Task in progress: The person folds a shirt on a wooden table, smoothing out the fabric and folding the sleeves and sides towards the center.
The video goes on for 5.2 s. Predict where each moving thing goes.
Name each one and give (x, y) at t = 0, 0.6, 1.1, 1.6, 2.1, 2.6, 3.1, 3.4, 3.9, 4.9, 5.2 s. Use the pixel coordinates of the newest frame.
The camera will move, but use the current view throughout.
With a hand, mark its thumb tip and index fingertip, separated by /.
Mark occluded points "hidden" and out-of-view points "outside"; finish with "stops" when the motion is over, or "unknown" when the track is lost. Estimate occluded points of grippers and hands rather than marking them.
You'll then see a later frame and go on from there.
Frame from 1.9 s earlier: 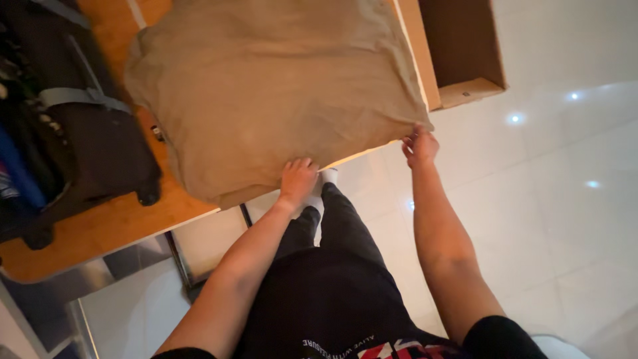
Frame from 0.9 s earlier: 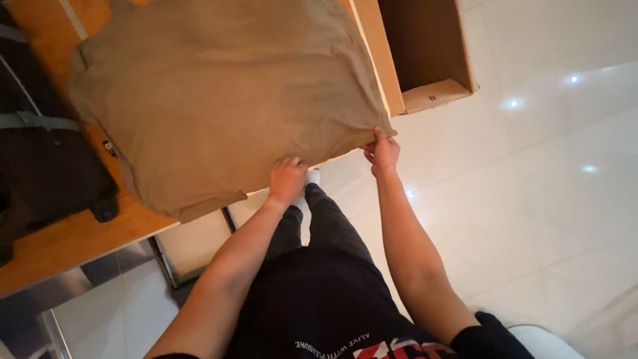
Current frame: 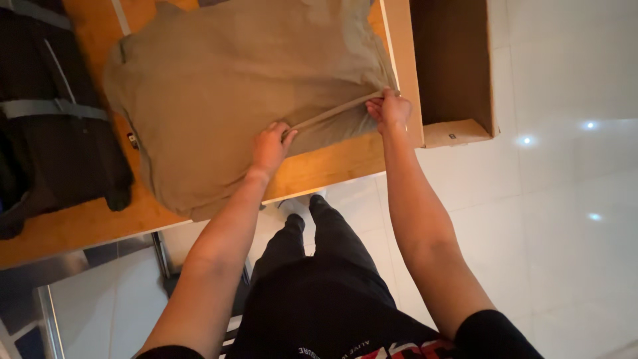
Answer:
tan t-shirt: (249, 92) (255, 105) (265, 118) (272, 117) (261, 130) (253, 131) (257, 124) (256, 126) (264, 124) stops
left hand: (295, 132)/(288, 131) (273, 171)/(267, 163) (230, 214)/(226, 212) (195, 238)/(187, 240) (178, 257)/(182, 264) (157, 239)/(166, 243) (146, 202)/(144, 208) (129, 188)/(120, 187) (172, 219)/(186, 226) (187, 231)/(190, 236) (225, 194)/(221, 188)
right hand: (387, 88)/(380, 94) (347, 142)/(344, 144) (273, 204)/(272, 204) (253, 230)/(259, 223) (252, 237)/(251, 238) (246, 211)/(250, 216) (235, 172)/(235, 177) (233, 149)/(227, 148) (247, 197)/(249, 208) (271, 204)/(270, 209) (312, 167)/(316, 162)

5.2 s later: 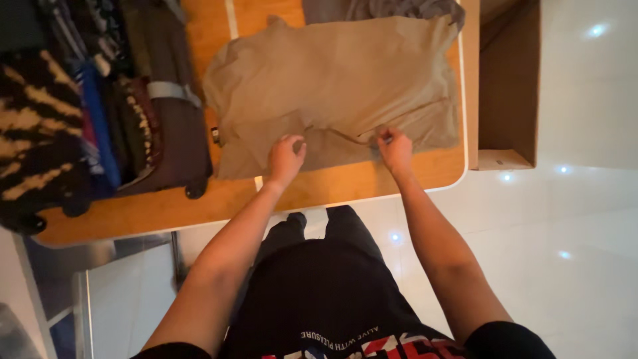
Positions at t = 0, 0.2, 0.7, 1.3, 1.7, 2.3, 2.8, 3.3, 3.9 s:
tan t-shirt: (332, 95) (326, 87) (319, 74) (314, 71) (312, 68) (297, 74) (279, 82) (283, 102) (289, 116)
left hand: (304, 145)/(300, 139) (320, 128)/(319, 120) (338, 120)/(336, 115) (324, 97)/(323, 85) (264, 138)/(263, 140) (222, 127)/(219, 132) (207, 138)/(207, 139) (212, 166)/(209, 168) (244, 187)/(246, 195)
right hand: (379, 138)/(383, 134) (401, 118)/(403, 107) (408, 96)/(410, 90) (412, 90)/(422, 77) (333, 119)/(335, 115) (271, 99)/(270, 102) (255, 113)/(257, 115) (268, 144)/(268, 146) (349, 174)/(348, 179)

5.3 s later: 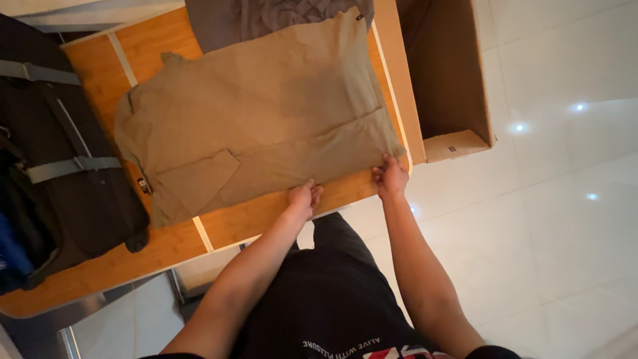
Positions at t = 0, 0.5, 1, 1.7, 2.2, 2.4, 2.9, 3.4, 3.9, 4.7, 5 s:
tan t-shirt: (257, 122) (265, 146) (270, 160) (281, 166) (278, 170) (271, 172) (269, 170) (272, 185) (270, 195) (250, 184) (250, 184)
left hand: (311, 177)/(315, 181) (318, 204)/(321, 211) (303, 217)/(307, 227) (241, 250)/(247, 257) (191, 255)/(200, 262) (186, 254)/(192, 258) (180, 263)/(185, 261) (188, 302)/(193, 301) (192, 295)/(202, 303) (188, 179)/(185, 174) (211, 152)/(205, 142)
right hand: (387, 155)/(386, 156) (391, 182)/(390, 183) (391, 199)/(390, 204) (329, 226)/(325, 227) (260, 236)/(259, 238) (249, 234)/(248, 238) (236, 239)/(235, 245) (243, 267)/(243, 273) (254, 279)/(259, 283) (308, 178)/(306, 180) (297, 152)/(294, 152)

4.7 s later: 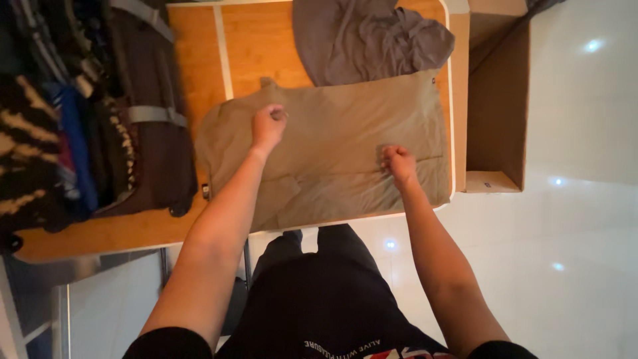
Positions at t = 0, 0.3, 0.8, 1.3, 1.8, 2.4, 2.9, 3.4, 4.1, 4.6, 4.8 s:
tan t-shirt: (324, 152) (324, 152) (324, 152) (324, 130) (319, 130) (311, 132) (312, 129) (309, 125) (320, 118) stops
left hand: (284, 113)/(281, 108) (314, 95)/(310, 85) (278, 53)/(279, 54) (236, 41)/(232, 38) (218, 61)/(218, 58) (229, 88)/(221, 85) (225, 66)/(223, 66) (209, 50)/(202, 42) (313, 64)/(312, 49) (319, 65)/(322, 50) (317, 65)/(319, 58)
right hand: (387, 148)/(385, 150) (387, 120)/(383, 121) (387, 98)/(384, 98) (347, 80)/(349, 79) (264, 51)/(270, 41) (264, 69)/(270, 62) (272, 59)/(275, 50) (274, 48)/(273, 35) (388, 63)/(393, 51) (427, 58)/(426, 42) (422, 62)/(427, 52)

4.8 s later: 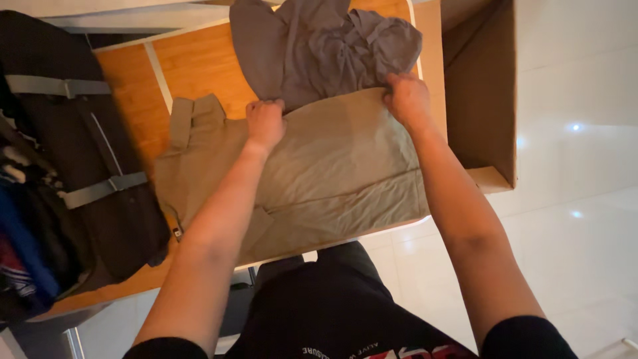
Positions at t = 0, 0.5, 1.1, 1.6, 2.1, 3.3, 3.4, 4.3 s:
tan t-shirt: (294, 175) (291, 193) (294, 217) (296, 227) (299, 224) (286, 196) (288, 197) (297, 203)
left hand: (280, 117)/(281, 110) (291, 151)/(289, 150) (284, 210)/(283, 205) (300, 228)/(299, 228) (297, 242)/(294, 238) (194, 164)/(197, 163) (192, 163)/(196, 164) (193, 170)/(215, 176)
right hand: (388, 97)/(391, 86) (406, 132)/(409, 128) (418, 187)/(418, 185) (421, 205)/(422, 203) (410, 217)/(413, 207) (238, 137)/(241, 124) (239, 139)/(244, 125) (213, 215)/(210, 202)

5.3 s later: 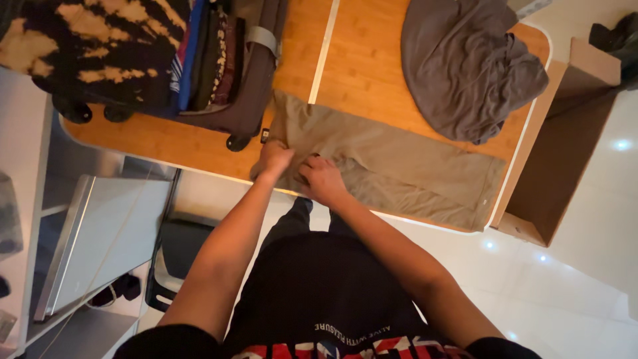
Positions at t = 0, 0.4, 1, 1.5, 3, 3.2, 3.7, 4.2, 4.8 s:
left hand: (292, 147)/(286, 148) (287, 142)/(286, 126) (306, 185)/(293, 172) (305, 193)/(304, 181) (302, 149)/(302, 143) (301, 142)/(300, 134) (295, 129)/(288, 130) (305, 144)/(290, 125) (278, 129)/(273, 127)
right hand: (301, 184)/(300, 176) (305, 193)/(305, 187) (315, 185)/(326, 173) (335, 185)/(339, 175) (335, 168)/(339, 158) (340, 148)/(342, 135) (337, 138)/(339, 129) (332, 144)/(337, 140) (342, 136)/(343, 138)

